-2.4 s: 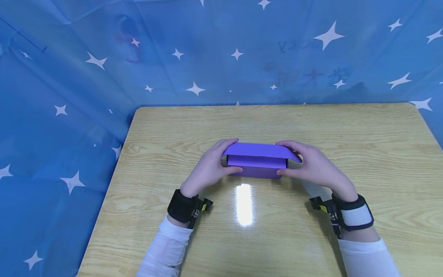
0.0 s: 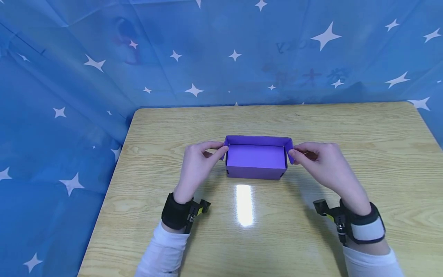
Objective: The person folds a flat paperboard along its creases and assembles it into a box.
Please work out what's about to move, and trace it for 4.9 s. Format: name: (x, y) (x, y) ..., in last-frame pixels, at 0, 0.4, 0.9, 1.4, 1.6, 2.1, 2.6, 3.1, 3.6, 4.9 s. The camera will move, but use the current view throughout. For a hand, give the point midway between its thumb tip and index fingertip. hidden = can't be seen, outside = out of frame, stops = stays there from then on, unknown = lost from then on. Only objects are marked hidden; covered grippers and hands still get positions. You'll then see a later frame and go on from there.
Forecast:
left hand: (226, 147) (227, 148) (228, 148) (228, 149) (228, 150) (228, 151) (234, 155) (235, 160) stops
right hand: (289, 152) (287, 153) (285, 153) (285, 154) (285, 155) (285, 157) (284, 157) (284, 155) (274, 156) (274, 161)

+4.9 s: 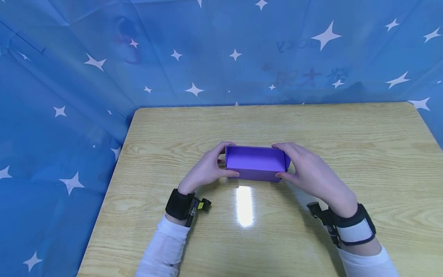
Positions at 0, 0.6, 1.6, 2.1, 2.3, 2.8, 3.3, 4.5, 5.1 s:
left hand: (237, 160) (237, 160) (237, 160) (237, 160) (238, 161) (237, 160) (237, 160) (236, 150) (234, 150)

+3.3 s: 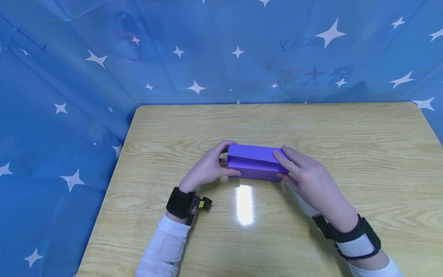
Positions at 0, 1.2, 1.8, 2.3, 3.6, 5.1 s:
left hand: (239, 159) (237, 148) (235, 149) (235, 147) (234, 152) unknown
right hand: (275, 165) (276, 165) (275, 166) (280, 148) (278, 154) unknown

